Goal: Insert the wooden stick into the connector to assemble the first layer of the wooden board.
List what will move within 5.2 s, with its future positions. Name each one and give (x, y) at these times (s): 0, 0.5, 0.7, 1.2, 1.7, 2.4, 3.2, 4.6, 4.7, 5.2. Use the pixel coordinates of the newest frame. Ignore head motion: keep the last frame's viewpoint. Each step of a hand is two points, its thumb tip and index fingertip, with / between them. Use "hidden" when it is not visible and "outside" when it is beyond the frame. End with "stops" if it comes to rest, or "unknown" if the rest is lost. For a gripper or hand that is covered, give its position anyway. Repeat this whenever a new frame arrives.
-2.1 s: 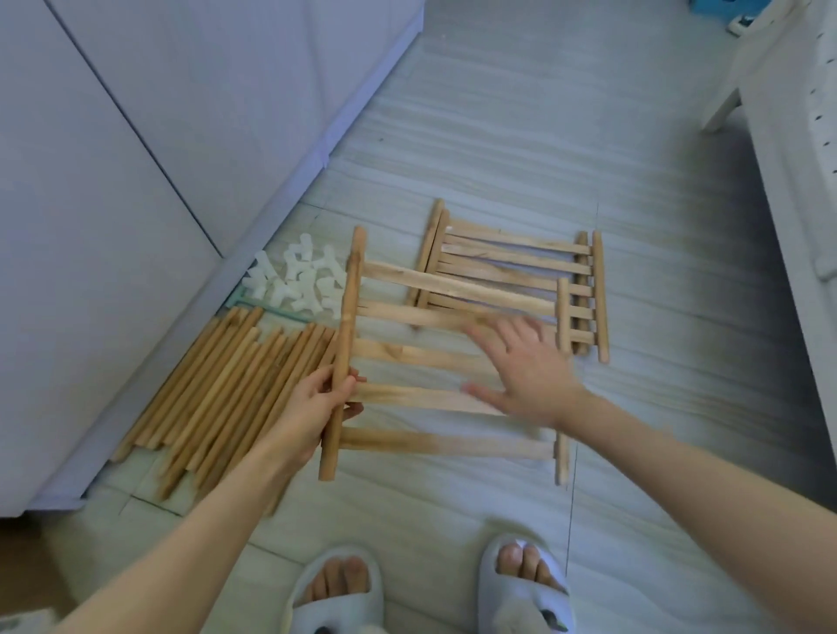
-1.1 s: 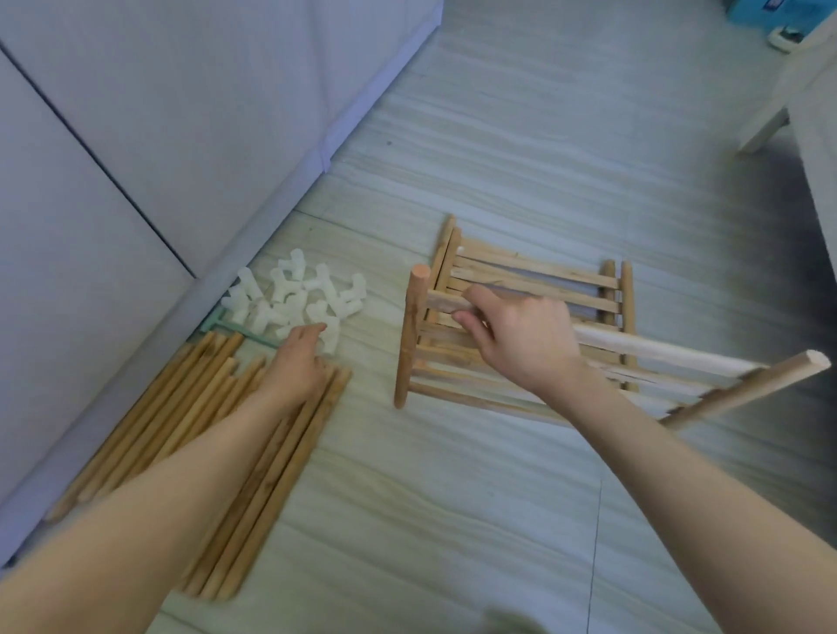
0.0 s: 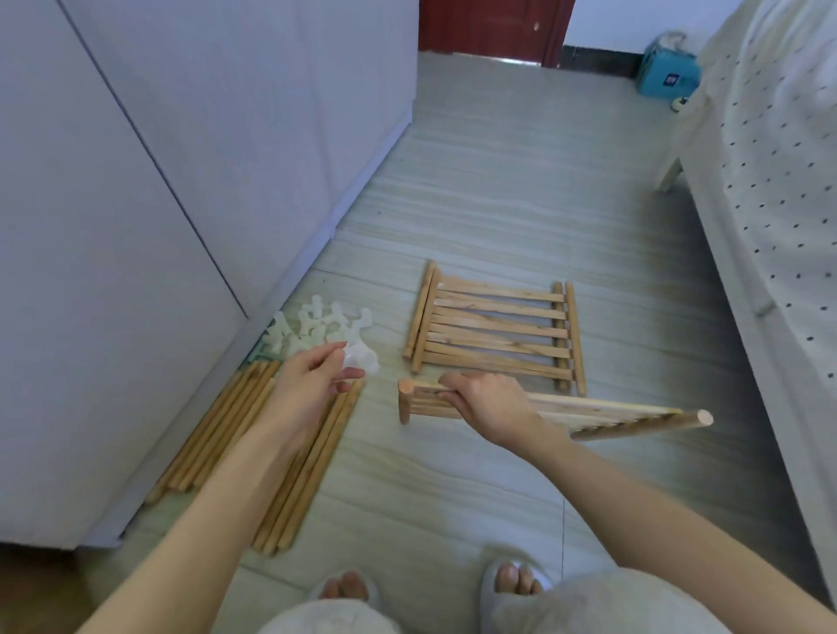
slatted wooden panel: (543, 410) (557, 432) (541, 429) (538, 431) (538, 432) (537, 432) (538, 433) (519, 386) (519, 388) (524, 392)
white plastic three-way connector: (360, 357) (378, 363) (381, 354) (401, 344) (414, 352) (415, 357) (417, 360) (406, 336) stops
round wooden stick: hidden hidden hidden hidden hidden hidden hidden (320, 437) (323, 434) (333, 326)
left hand: (342, 351)/(351, 337) (355, 362)/(368, 332) (355, 349)/(370, 330) (390, 339)/(387, 330) (410, 337)/(407, 335) (402, 330)/(406, 352) (399, 339)/(406, 355) (338, 452)/(322, 437) (338, 454)/(320, 437) (335, 340)/(335, 337)
right hand: (438, 385)/(445, 382) (444, 393)/(449, 393) (436, 387)/(445, 395) (431, 382)/(442, 390) (430, 382)/(444, 392) (429, 381)/(450, 390) (430, 381)/(444, 389) (428, 355)/(447, 364) stops

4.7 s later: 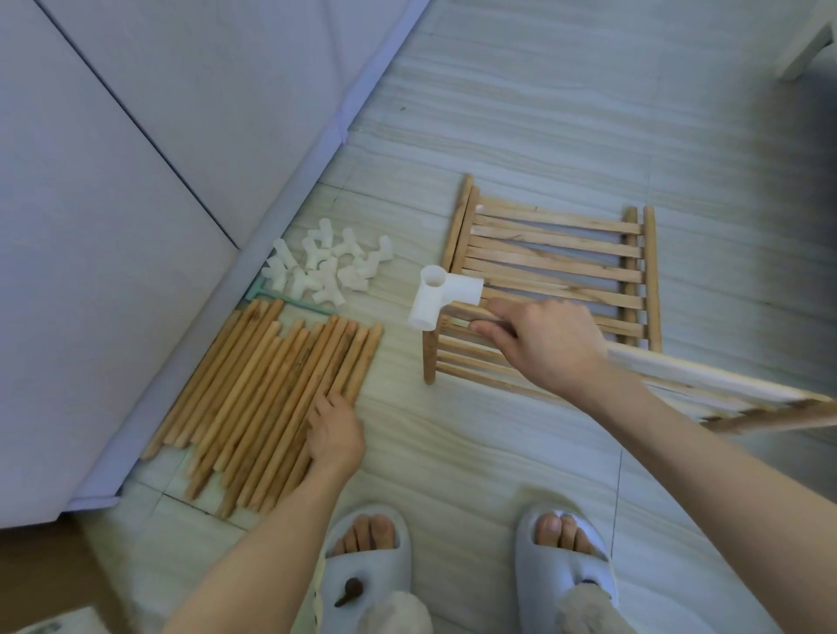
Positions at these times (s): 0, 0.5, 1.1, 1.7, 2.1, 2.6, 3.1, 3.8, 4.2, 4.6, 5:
slatted wooden panel: (602, 373) (608, 377) (654, 398) (582, 442) (559, 511) (561, 519) (565, 516) (564, 521) (563, 518) (570, 512) (570, 496)
white plastic three-way connector: (441, 293) (433, 295) (473, 292) (449, 377) (386, 432) (389, 414) (402, 418) (402, 429) (399, 430) (399, 422) (410, 398)
round wooden stick: (335, 392) (339, 271) (527, 223) (537, 330) (589, 386) (702, 442) (689, 473) (664, 457) (662, 472) (643, 464) (644, 442)
left hand: (352, 416)/(331, 394) (343, 292)/(344, 286) (492, 289)/(451, 287) (450, 391)/(433, 365) (389, 435)/(389, 435) (390, 419)/(398, 385) (385, 391)/(419, 396) (383, 402)/(419, 419) (378, 410)/(402, 416) (379, 400)/(399, 414) (388, 380)/(404, 378)
right hand: (473, 319)/(496, 328) (468, 315)/(489, 322) (576, 298)/(572, 290) (557, 331)/(532, 309) (624, 395)/(641, 338) (641, 439)/(634, 376) (594, 467)/(604, 427) (584, 448)/(589, 408) (556, 469)/(562, 429) (528, 450)/(535, 444) (532, 432)/(543, 422)

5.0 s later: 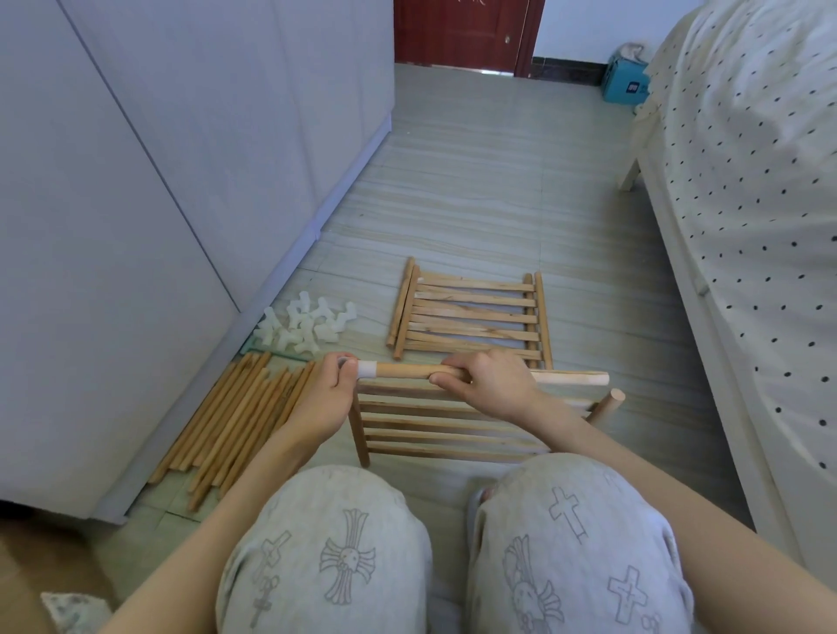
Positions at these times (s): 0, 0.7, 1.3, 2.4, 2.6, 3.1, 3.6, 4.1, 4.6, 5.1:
slatted wooden panel: (460, 418) (459, 392) (445, 344) (450, 345) (453, 352) (464, 371) stops
white plastic three-way connector: (364, 369) (366, 333) (360, 302) (362, 306) (374, 305) (361, 308) (345, 311) stops
round wooden stick: (489, 374) (490, 348) (479, 306) (480, 310) (480, 316) (474, 334) (465, 332) stops
white plastic three-way connector: hidden hidden (305, 332) (320, 270) (393, 262) (427, 309) (495, 289) (636, 342) (606, 346) (606, 348)
left hand: (350, 355)/(360, 359) (355, 317)/(359, 316) (306, 345)/(299, 322) (303, 268)/(308, 260) (377, 260)/(388, 244) (407, 298)/(415, 295) (431, 293)/(431, 296) (479, 328)/(485, 320) (476, 326)/(482, 318) (473, 321)/(482, 315)
right hand: (429, 373)/(442, 377) (434, 337)/(450, 340) (424, 313)/(436, 300) (423, 316)/(435, 303) (427, 313)/(437, 297) (430, 327)/(431, 286) (483, 315)/(502, 282) (657, 324)/(639, 325) (598, 362)/(613, 334) (602, 361)/(608, 327)

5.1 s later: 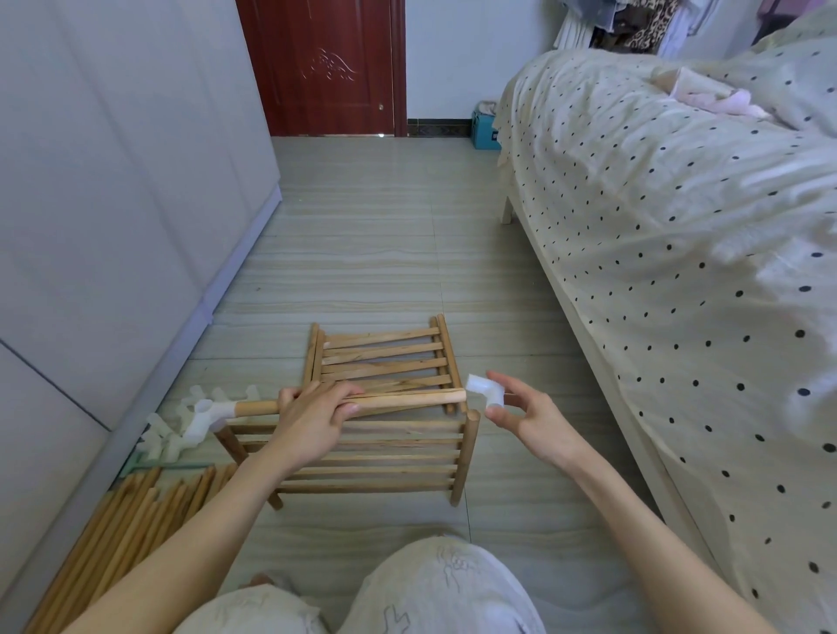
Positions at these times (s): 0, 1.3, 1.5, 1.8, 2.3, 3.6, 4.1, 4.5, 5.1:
slatted wooden panel: (360, 451) (350, 452) (346, 443) (339, 433) (403, 438) (409, 464) (419, 462) (415, 457) (416, 464)
white plastic three-way connector: (207, 417) (190, 423) (187, 424) (164, 434) (287, 518) (292, 529) (308, 528) (310, 522) (307, 521)
round wooden stick: (351, 401) (331, 403) (327, 394) (305, 384) (290, 452) (285, 486) (297, 485) (300, 486) (299, 492)
white plastic three-way connector: (485, 391) (459, 396) (455, 378) (433, 353) (300, 375) (294, 419) (295, 441) (310, 434) (315, 445)
left hand: (355, 392)/(366, 382) (338, 394)/(352, 381) (335, 384)/(347, 372) (310, 374)/(324, 362) (278, 333)/(316, 345) (290, 395)/(291, 416) (300, 412)/(308, 417) (287, 404)/(306, 415) (291, 409)/(309, 420)
right hand: (482, 405)/(484, 368) (462, 416)/(457, 374) (455, 400)/(469, 354) (436, 399)/(432, 380) (344, 386)/(348, 362) (337, 418)/(347, 394) (335, 437)/(347, 421) (342, 425)/(363, 420) (361, 433)/(368, 430)

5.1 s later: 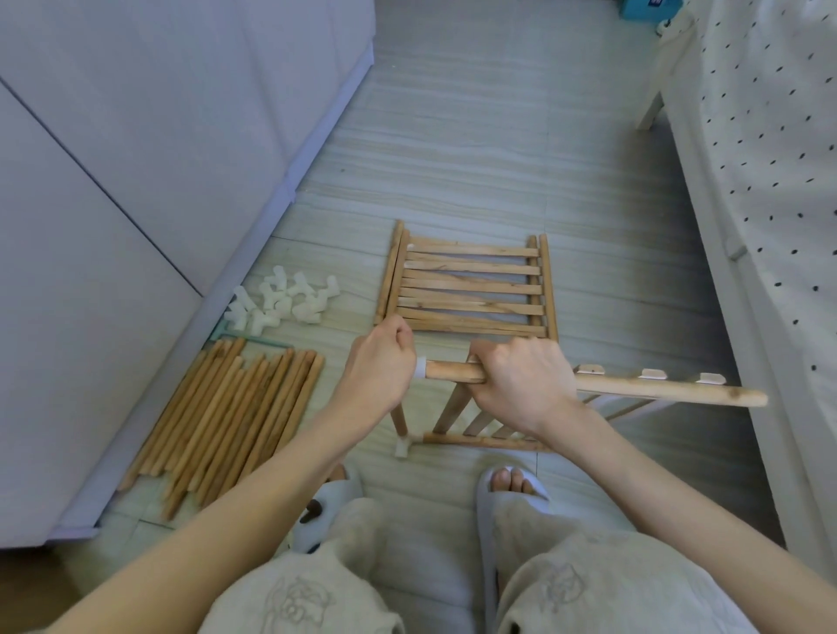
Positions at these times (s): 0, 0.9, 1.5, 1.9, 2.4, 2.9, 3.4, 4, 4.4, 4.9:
slatted wooden panel: (530, 416) (528, 406) (536, 405) (539, 408) (536, 418) (542, 419) (546, 432) (550, 430) (549, 428) (548, 438)
white plastic three-way connector: (403, 446) (404, 442) (410, 442) (412, 440) (409, 445) (410, 450) stops
round wooden stick: (396, 414) (396, 405) (401, 411) (402, 413) (400, 413) (402, 425) (403, 436) (405, 430) (405, 433) (408, 427)
white plastic three-way connector: (417, 369) (413, 360) (396, 378) (397, 387) (404, 386) (416, 393) stops
left hand: (396, 324)/(413, 339) (405, 327)/(426, 342) (450, 320)/(442, 394) (450, 318)/(434, 396) (456, 318)/(436, 377) (446, 326)/(436, 392) (437, 326)/(422, 383) (416, 313)/(430, 375) (416, 321)/(429, 382) (435, 332)/(435, 376)
right hand: (469, 366)/(476, 365) (448, 358)/(475, 353) (471, 388)/(501, 373) (468, 389)/(501, 378) (473, 410)/(516, 405) (466, 398)/(504, 397) (461, 403)/(492, 399) (465, 411)/(500, 405) (474, 420)/(514, 413) (470, 422)/(502, 424)

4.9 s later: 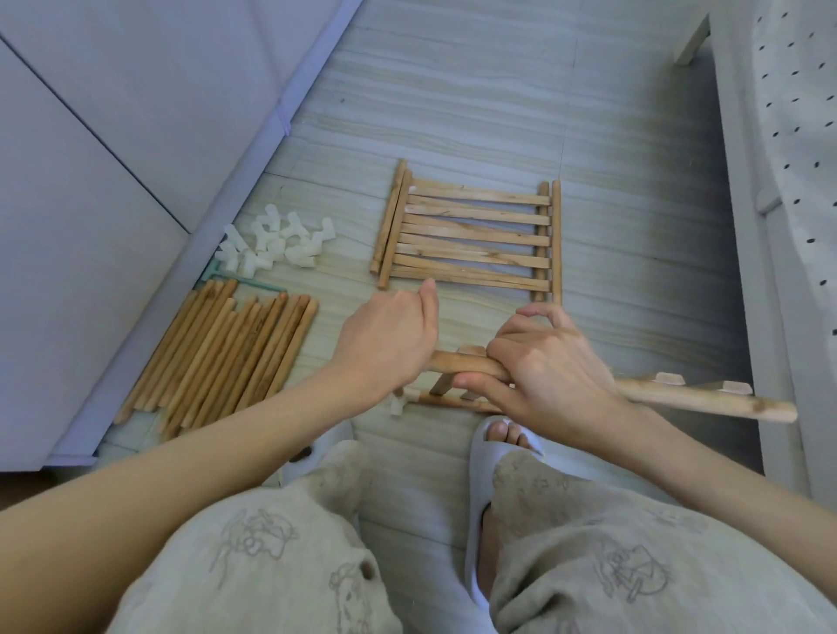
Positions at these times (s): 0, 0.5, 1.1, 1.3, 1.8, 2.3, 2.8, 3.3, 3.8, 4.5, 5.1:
slatted wooden panel: (539, 392) (535, 373) (536, 372) (533, 372) (528, 364) (501, 319) (441, 234) (429, 240) (454, 306) (466, 322) (461, 318)
white plastic three-way connector: (396, 404) (400, 392) (406, 390) (404, 392) (397, 391) (371, 388) (192, 91) (329, 142) (372, 273) (378, 364) (368, 357)
round wooden stick: (393, 375) (397, 368) (406, 371) (406, 373) (396, 372) (375, 333) (429, 52) (500, 179) (510, 230) (495, 271) (486, 266)
white plastic three-way connector: (401, 345) (396, 339) (404, 344) (407, 345) (402, 332) (392, 273) (693, 19) (643, 221) (648, 204) (629, 201) (623, 190)
left hand: (427, 276)/(425, 324) (427, 239)/(463, 296) (438, 267)/(493, 322) (434, 264)/(473, 327) (438, 262)/(477, 318) (400, 178)/(446, 240) (143, 37)/(198, 77) (352, 146)/(350, 133) (352, 296)/(381, 263) (397, 264)/(398, 320) (394, 269)/(390, 321)
right hand: (456, 372)/(492, 376) (454, 354)/(505, 356) (537, 375)/(569, 347) (535, 376)/(569, 348) (524, 362)/(560, 339) (497, 281)/(551, 275) (604, 176)/(594, 226) (563, 257)/(557, 294) (490, 194)/(481, 247) (475, 248)/(462, 277) (497, 228)/(478, 264)

